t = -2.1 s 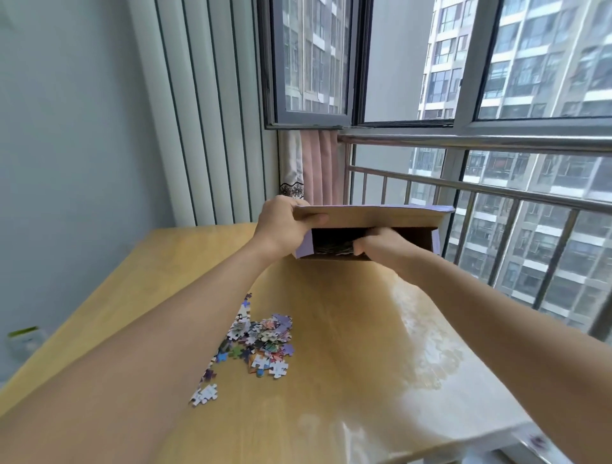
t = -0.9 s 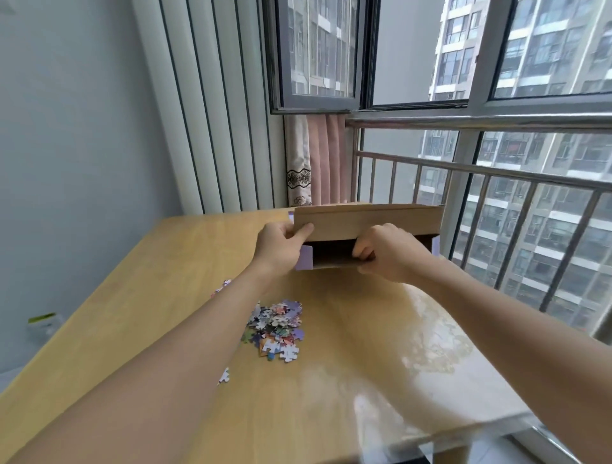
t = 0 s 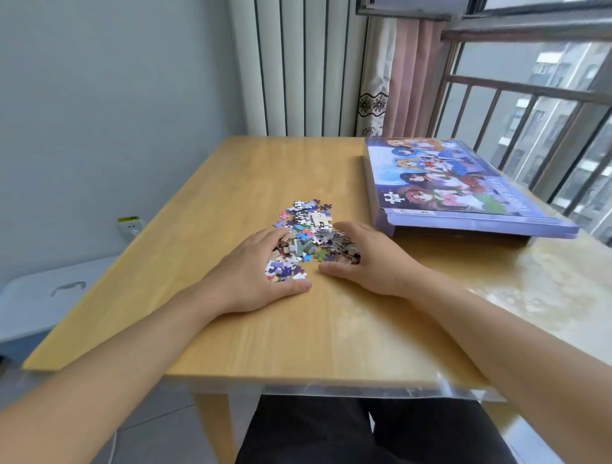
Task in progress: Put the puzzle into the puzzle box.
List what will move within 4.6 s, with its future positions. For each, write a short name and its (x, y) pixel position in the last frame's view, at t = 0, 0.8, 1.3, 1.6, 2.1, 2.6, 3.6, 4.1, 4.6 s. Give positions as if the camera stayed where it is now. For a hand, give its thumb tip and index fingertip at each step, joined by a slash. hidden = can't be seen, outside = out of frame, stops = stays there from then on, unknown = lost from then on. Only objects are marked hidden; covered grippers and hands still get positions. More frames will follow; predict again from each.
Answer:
purple puzzle box: (445, 187) (445, 187) (445, 187) (445, 187) (445, 187) (445, 187) (469, 170) (481, 149) (480, 93)
pile of loose puzzle pieces: (308, 241) (314, 244) (329, 255) stops
handful of puzzle pieces: (339, 251) (356, 251) (349, 246) (343, 242) (344, 207) (398, 189) (460, 195) (449, 172) hidden
left hand: (311, 284)/(290, 227) (298, 217)/(303, 215) (294, 214)/(301, 217) (297, 215)/(301, 216) (308, 221)/(308, 219) (383, 238)/(379, 202) (419, 151)/(419, 145) (433, 123)/(433, 122) (431, 38)/(435, 40)
right hand: (318, 267)/(334, 224) (344, 265)/(348, 230) (340, 254)/(340, 236) (345, 240)/(339, 228) (338, 197)/(336, 196) (412, 161)/(383, 171) (496, 183)/(474, 179) (552, 106)/(486, 126) (501, 110)/(491, 108)

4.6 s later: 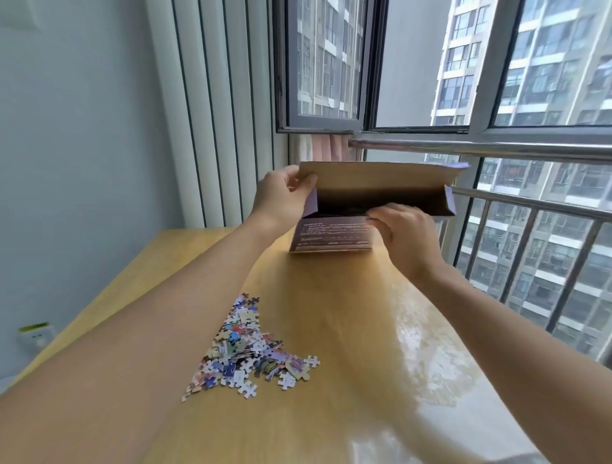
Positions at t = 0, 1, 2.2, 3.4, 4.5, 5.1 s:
purple puzzle box: (363, 203) (348, 270) stops
pile of loose puzzle pieces: (244, 354) (244, 354) (231, 358) (234, 358) (243, 361) (243, 361)
handful of puzzle pieces: hidden hidden hidden (224, 327) (228, 317) (232, 315)
left hand: (312, 174)/(317, 174) (267, 297)/(264, 285) (214, 315)/(229, 305) (219, 346)/(220, 329) (223, 322)/(219, 310) (221, 300)/(224, 298)
right hand: (375, 219)/(369, 218) (294, 401)/(296, 359) (199, 337)/(217, 322) (225, 350)/(226, 325) (206, 346)/(219, 332) (203, 334)/(225, 315)

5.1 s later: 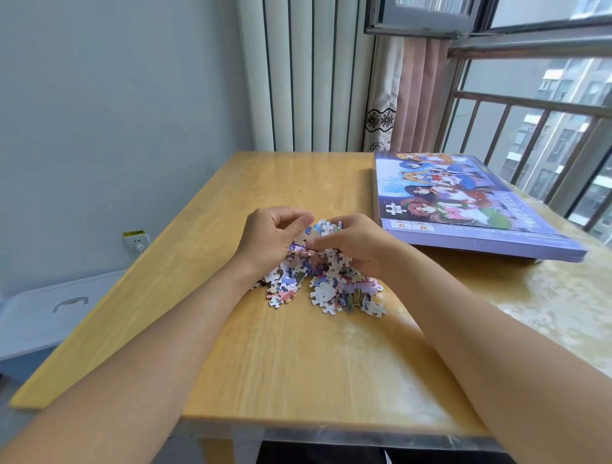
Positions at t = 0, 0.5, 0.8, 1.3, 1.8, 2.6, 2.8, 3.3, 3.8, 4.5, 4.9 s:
purple puzzle box: (452, 203) (452, 203) (452, 203) (490, 183) (507, 153) (499, 87) (500, 84) (480, 149) (457, 201) stops
pile of loose puzzle pieces: (316, 282) (316, 282) (316, 282) (316, 282) (316, 282) (316, 282) (316, 282) (316, 282) (316, 282) (306, 275) (301, 272)
handful of puzzle pieces: (321, 232) (355, 207) (433, 215) (492, 206) (482, 172) hidden hidden hidden hidden hidden hidden
left hand: (312, 216)/(312, 214) (296, 203)/(312, 216) (385, 264)/(385, 219) (441, 157)/(438, 155) (460, 114)/(448, 136) (451, 26)/(444, 39) (452, 22)/(443, 50) (404, 117)/(396, 147) (372, 213)/(359, 202) (288, 214)/(303, 219) (267, 202)/(290, 206)
right hand: (297, 246)/(310, 234) (340, 215)/(351, 199) (416, 222)/(409, 214) (480, 204)/(476, 204) (486, 168)/(480, 158) (530, 98)/(525, 109) (517, 92)/(517, 102) (451, 192)/(463, 195) (393, 313)/(362, 234) (322, 315)/(312, 228) (298, 300)/(292, 241)

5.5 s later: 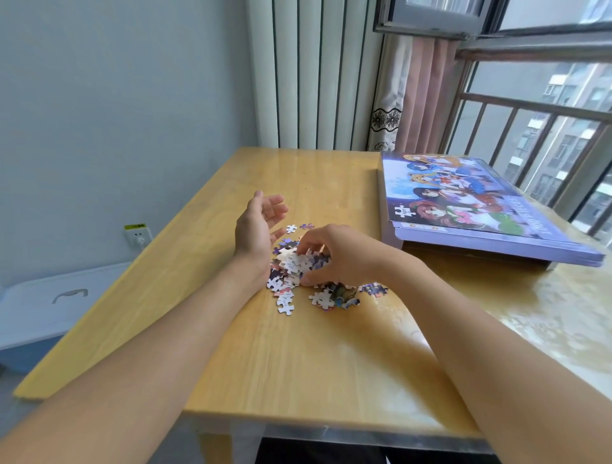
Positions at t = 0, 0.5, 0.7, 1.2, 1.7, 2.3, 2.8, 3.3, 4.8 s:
handful of puzzle pieces: hidden hidden hidden (307, 260) (313, 251) (313, 239) (311, 236) (310, 233) (337, 218)
left hand: (259, 194)/(285, 199) (300, 243)/(287, 238) (291, 276)/(291, 252) (303, 278)/(313, 245) (318, 261)/(320, 237) (302, 245)/(303, 225) (307, 244)/(308, 228) (329, 262)/(316, 222) (314, 187)/(326, 187)
right hand: (299, 281)/(298, 255) (343, 322)/(312, 250) (328, 303)/(310, 245) (321, 298)/(317, 260) (315, 282)/(320, 252) (326, 260)/(326, 238) (314, 249)/(317, 229) (305, 247)/(312, 222) (319, 237)/(329, 225)

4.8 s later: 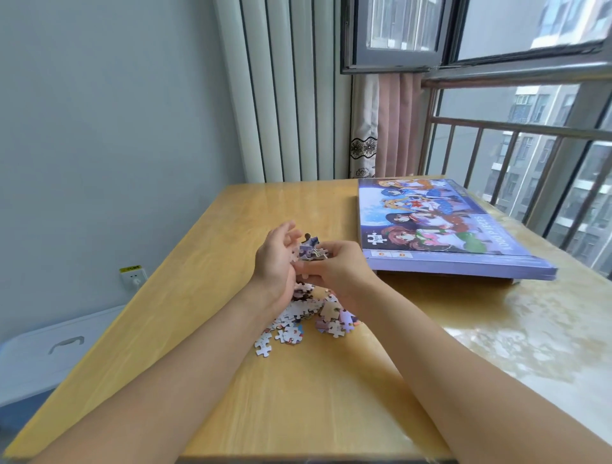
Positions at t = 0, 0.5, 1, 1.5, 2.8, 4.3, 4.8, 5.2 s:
purple puzzle box: (432, 226) (432, 226) (448, 206) (456, 202) (462, 193) (435, 231) stops
handful of puzzle pieces: (311, 252) (391, 222) (442, 234) (431, 220) hidden hidden hidden hidden
left hand: (287, 226)/(298, 224) (373, 277)/(377, 242) (398, 191)/(399, 186) (403, 186)/(408, 187) (407, 172)/(409, 174) (227, 246)/(245, 246) (252, 261)/(272, 262) (261, 256)/(286, 258)
right hand: (294, 272)/(305, 258) (376, 230)/(378, 224) (432, 230)/(427, 232) (450, 205)/(441, 199) (437, 235)/(420, 210) (245, 303)/(255, 275) (275, 349)/(266, 305) (293, 356)/(291, 291)

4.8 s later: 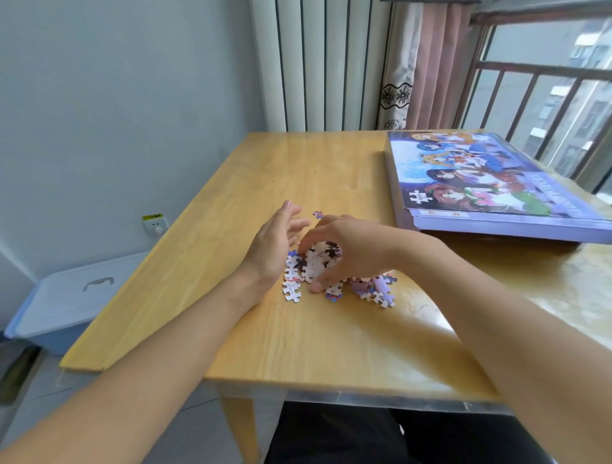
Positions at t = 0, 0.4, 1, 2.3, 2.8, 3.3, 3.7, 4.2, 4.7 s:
purple puzzle box: (478, 184) (478, 184) (478, 184) (478, 184) (479, 172) (510, 164) (524, 143) (515, 66) (488, 118)
pile of loose puzzle pieces: (330, 273) (339, 274) (357, 282) stops
handful of puzzle pieces: (320, 258) (330, 258) (331, 256) (379, 206) (509, 213) (518, 193) (505, 156) hidden hidden
left hand: (285, 204)/(303, 207) (294, 198)/(319, 203) (285, 201)/(314, 197) (324, 202)/(336, 198) (442, 197)/(440, 208) (481, 145)/(463, 157) (491, 106)/(473, 126) (475, 39)/outside (415, 84)/(406, 111)
right hand: (307, 291)/(297, 250) (326, 298)/(322, 238) (318, 299)/(307, 241) (360, 223)/(366, 205) (492, 225)/(475, 209) (497, 183)/(504, 184) (534, 137)/(532, 119) (557, 79)/(542, 88) (498, 151)/(497, 166)

